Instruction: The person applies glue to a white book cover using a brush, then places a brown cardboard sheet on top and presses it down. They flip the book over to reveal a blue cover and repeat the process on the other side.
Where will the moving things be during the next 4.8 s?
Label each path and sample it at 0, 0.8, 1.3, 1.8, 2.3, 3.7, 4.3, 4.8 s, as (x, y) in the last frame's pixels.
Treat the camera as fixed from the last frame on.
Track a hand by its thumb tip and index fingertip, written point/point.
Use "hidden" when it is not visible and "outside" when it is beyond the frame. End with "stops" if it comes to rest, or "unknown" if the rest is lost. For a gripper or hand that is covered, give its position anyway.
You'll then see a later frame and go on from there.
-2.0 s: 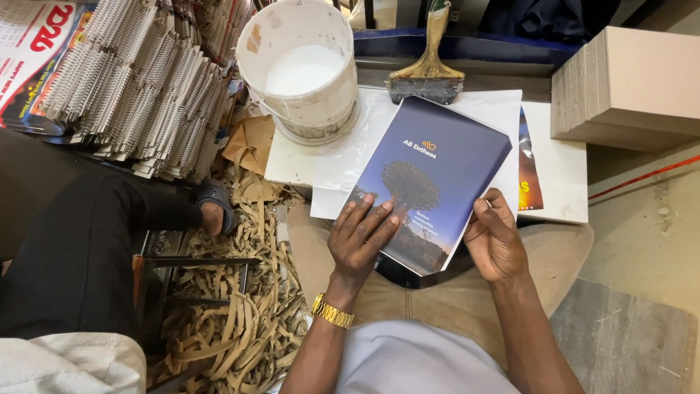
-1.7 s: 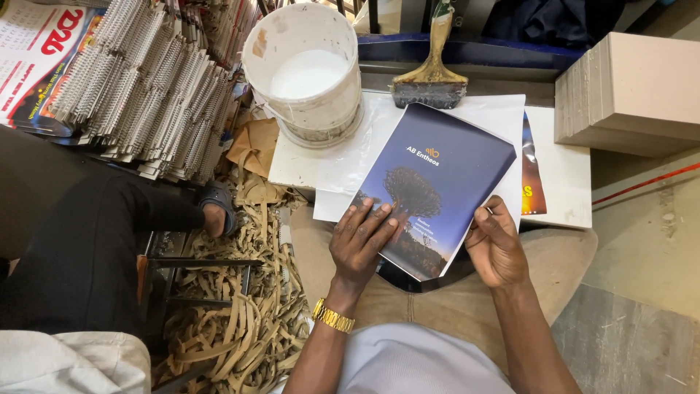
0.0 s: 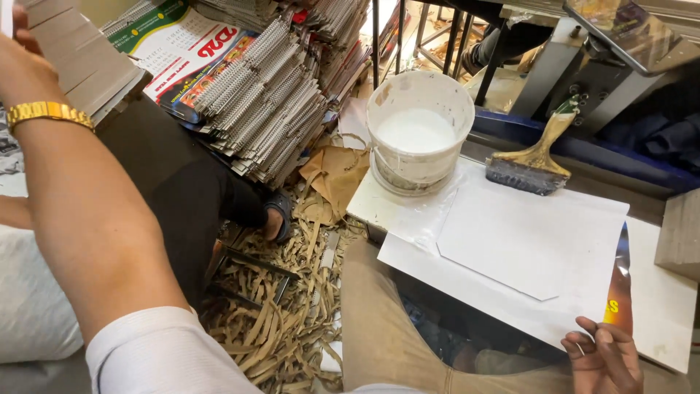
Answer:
wide glue brush with wooden handle: (536, 156) (536, 156) (522, 132) (423, 97) (413, 79) (531, 172) (559, 218) (596, 253)
right hand: (603, 338)/(602, 329) (547, 189)/(561, 175) (512, 140)/(522, 129) (414, 95)/(418, 92) (413, 81)/(414, 79) (517, 176)/(528, 163) (546, 217)/(566, 211) (581, 248)/(602, 243)

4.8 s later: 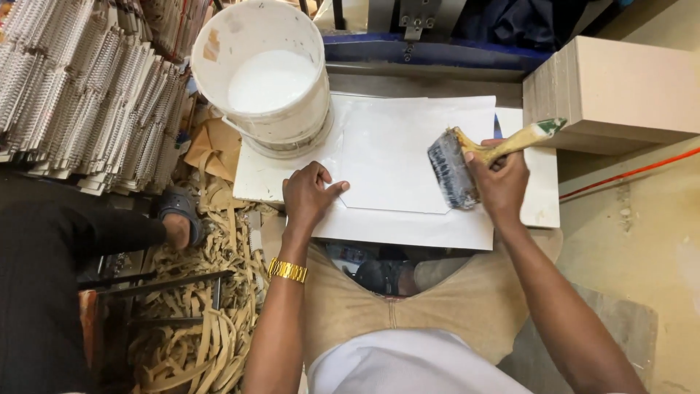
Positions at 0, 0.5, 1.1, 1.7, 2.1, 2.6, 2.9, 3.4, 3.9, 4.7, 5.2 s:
wide glue brush with wooden handle: (479, 156) (416, 213) (395, 175) (374, 254) (380, 142) (385, 110) (379, 116) (483, 124) (514, 169) (408, 249) (389, 246)
left hand: (348, 188)/(329, 185) (324, 166)/(324, 181) (288, 158)/(310, 177) (290, 160)/(310, 179) (292, 159)/(305, 178) (299, 161)/(306, 179) stops
right hand: (466, 156)/(482, 145) (410, 217)/(401, 208) (387, 186)/(381, 178) (367, 255)/(356, 241) (375, 151)/(375, 129) (377, 115)/(380, 100) (371, 119)/(378, 98) (471, 130)/(488, 120) (497, 171)/(520, 169) (404, 251)/(394, 246) (380, 244)/(369, 238)

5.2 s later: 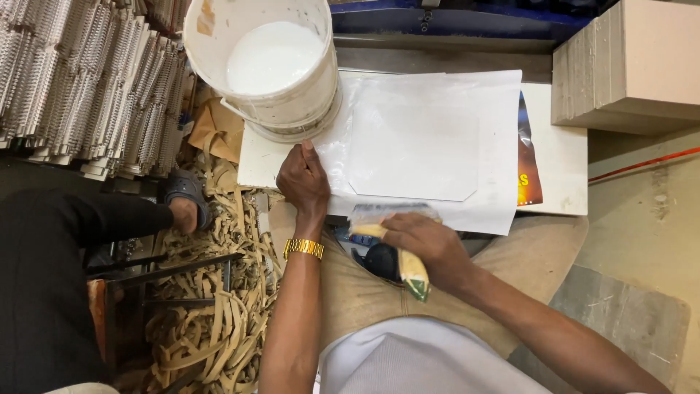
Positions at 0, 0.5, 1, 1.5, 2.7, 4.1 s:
wide glue brush with wooden handle: (401, 240) (387, 237) (408, 60) (399, 71) (544, 105) (478, 44)
right hand: (391, 237)/(380, 229) (376, 240)/(366, 230) (396, 66)/(407, 46) (385, 76)/(392, 61) (526, 107)/(548, 99) (467, 51)/(474, 35)

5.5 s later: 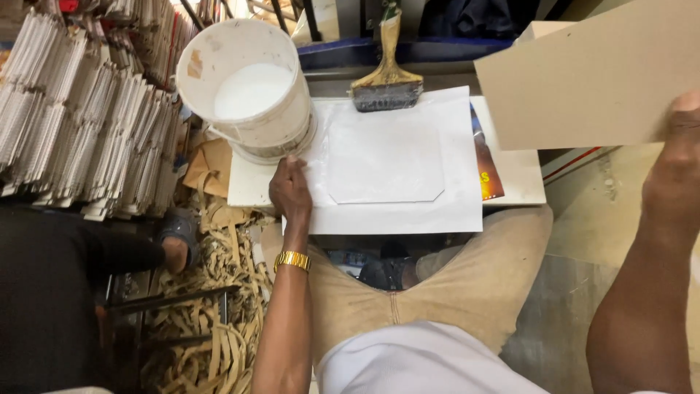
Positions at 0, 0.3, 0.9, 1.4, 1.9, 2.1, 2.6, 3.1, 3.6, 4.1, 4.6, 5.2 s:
brown cardboard sheet: hidden (415, 151) (390, 156) stops
left hand: (291, 158)/(303, 165) (339, 177)/(327, 153) (337, 181)/(337, 157) stops

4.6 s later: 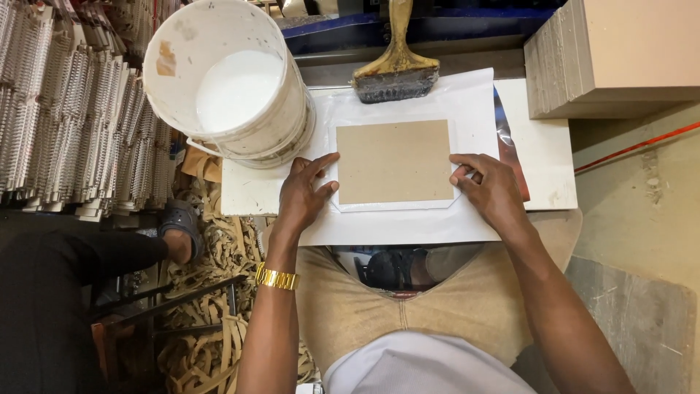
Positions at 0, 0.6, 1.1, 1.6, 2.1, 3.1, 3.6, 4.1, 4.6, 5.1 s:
left hand: (335, 185)/(336, 157) (335, 185)/(337, 158) (335, 186)/(337, 158) (336, 185)/(336, 157) (336, 185)/(336, 157) (335, 184)/(335, 156) (335, 184)/(336, 157) (335, 183)/(335, 156) (354, 174)/(359, 168) (416, 188)/(417, 159)
right hand: (455, 179)/(452, 159) (455, 177)/(452, 159) (453, 181)/(451, 161) (454, 179)/(450, 159) (454, 179)/(451, 159) (456, 179)/(451, 159) (455, 178)/(451, 159) (455, 177)/(451, 158) (453, 179)/(448, 162) (390, 80)/(404, 55)

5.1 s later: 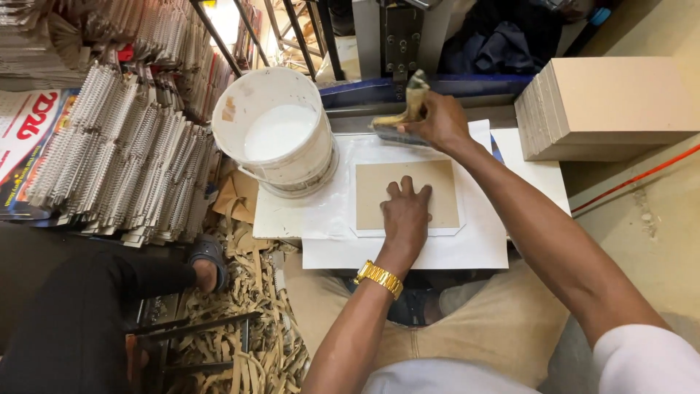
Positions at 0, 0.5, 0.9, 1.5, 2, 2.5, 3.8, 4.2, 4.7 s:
wide glue brush with wooden handle: (409, 117) (510, 197) (474, 141) (500, 198) (460, 139) (400, 142) (352, 154) (395, 110) (398, 116)
left hand: (426, 218)/(426, 192) (419, 221)/(431, 193) (415, 219)/(430, 193) (416, 221)/(431, 193) (416, 222)/(431, 193) (419, 216)/(431, 193) (417, 214)/(431, 194) (415, 220)/(429, 195) (388, 213)/(406, 198)
right hand: (402, 126)/(413, 107) (500, 188)/(504, 183) (464, 136)/(468, 133) (488, 190)/(493, 186) (457, 147)/(465, 146) (397, 151)/(398, 146) (354, 157)/(358, 151) (390, 112)/(393, 103) (415, 215)/(412, 190)

